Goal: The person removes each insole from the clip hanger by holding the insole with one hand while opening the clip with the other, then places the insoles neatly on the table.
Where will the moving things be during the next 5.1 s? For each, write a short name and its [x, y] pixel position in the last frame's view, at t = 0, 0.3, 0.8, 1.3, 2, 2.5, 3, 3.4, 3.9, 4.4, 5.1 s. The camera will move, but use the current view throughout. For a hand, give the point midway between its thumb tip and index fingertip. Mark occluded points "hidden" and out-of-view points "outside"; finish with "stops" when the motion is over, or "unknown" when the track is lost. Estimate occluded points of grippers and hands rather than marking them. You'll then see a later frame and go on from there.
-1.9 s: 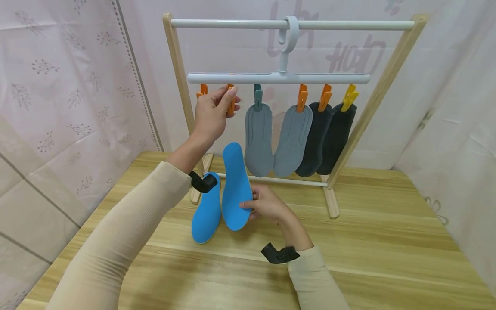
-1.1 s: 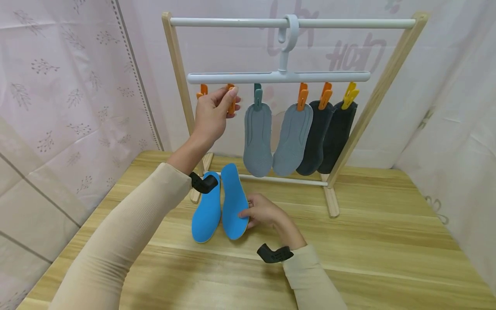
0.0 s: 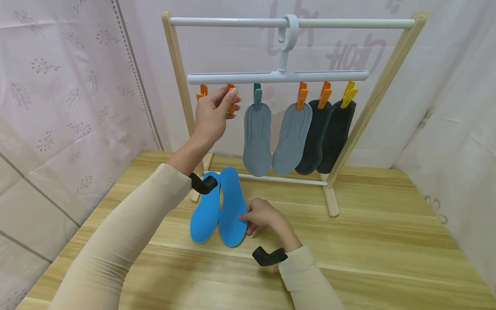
gray insole: [257, 140] [257, 140] [257, 140] [257, 140] [257, 140] [257, 140] [257, 140] [252, 147] [252, 151] stops
left hand: [245, 89] [246, 90] [245, 90] [246, 90] [245, 91] [245, 90] [243, 90] [245, 93] [246, 95] [246, 95] [241, 103]
right hand: [249, 221] [251, 224] [250, 226] [251, 227] [247, 194] [271, 157] [272, 157] [264, 164] [258, 170] stops

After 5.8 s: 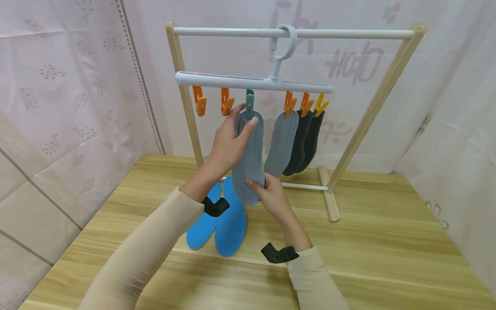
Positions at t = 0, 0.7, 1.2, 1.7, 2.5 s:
gray insole: [250, 158] [248, 158] [247, 158] [249, 158] [255, 167]
left hand: [258, 112] [261, 91] [263, 90] [264, 90] [267, 90]
right hand: [255, 178] [256, 177] [254, 175] [257, 175] [264, 186]

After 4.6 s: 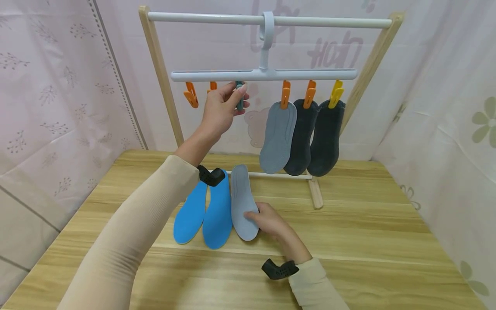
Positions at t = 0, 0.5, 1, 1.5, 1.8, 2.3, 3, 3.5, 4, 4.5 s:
gray insole: [278, 138] [278, 138] [278, 138] [278, 138] [278, 138] [278, 138] [278, 138] [278, 138] [276, 142] [278, 148]

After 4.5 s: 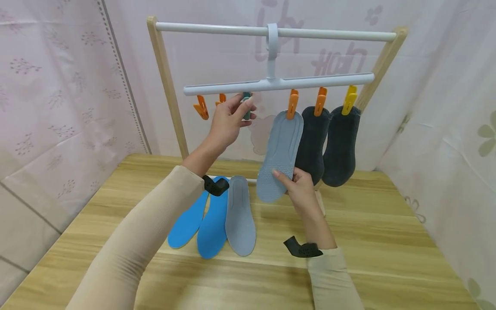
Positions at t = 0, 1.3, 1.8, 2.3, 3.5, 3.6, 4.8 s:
gray insole: [281, 156] [283, 160] [278, 162] [271, 164] [275, 165] [275, 166] [267, 203]
white clip hanger with colored pegs: [273, 84] [267, 83] [258, 82] stops
left hand: [261, 97] [258, 97] [258, 112] [279, 118] [293, 100] stops
right hand: [282, 170] [286, 175] [283, 176] [275, 178] [278, 178] [279, 179] [275, 206]

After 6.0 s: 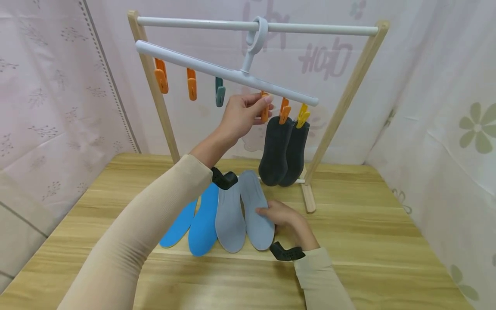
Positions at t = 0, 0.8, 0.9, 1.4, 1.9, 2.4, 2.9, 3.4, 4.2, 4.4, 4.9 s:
gray insole: [256, 210] [261, 221] stops
black insole: [275, 151] [275, 151] [277, 153] [272, 157] [270, 162] [271, 166] [271, 168] [270, 169] [274, 169] stops
left hand: [280, 99] [281, 101] [281, 101] [281, 101] [281, 102] [281, 102] [281, 102] [279, 102] [269, 117] [274, 126] [292, 117]
right hand: [266, 213] [285, 182] [288, 179] [288, 176] [276, 184] [273, 183] [272, 186] stops

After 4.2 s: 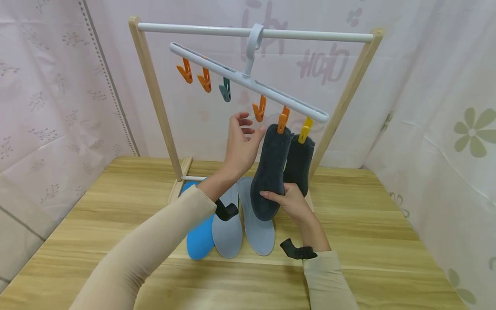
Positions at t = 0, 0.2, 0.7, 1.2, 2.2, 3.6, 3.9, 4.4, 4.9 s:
black insole: [270, 172] [270, 173] [271, 173] [272, 172] [276, 178] [276, 210] stops
left hand: [267, 121] [271, 129] [289, 121] [299, 111] [301, 108] [297, 109] stops
right hand: [270, 191] [270, 191] [270, 192] [272, 191] [280, 185] [284, 212] [287, 214] [301, 198] [307, 174]

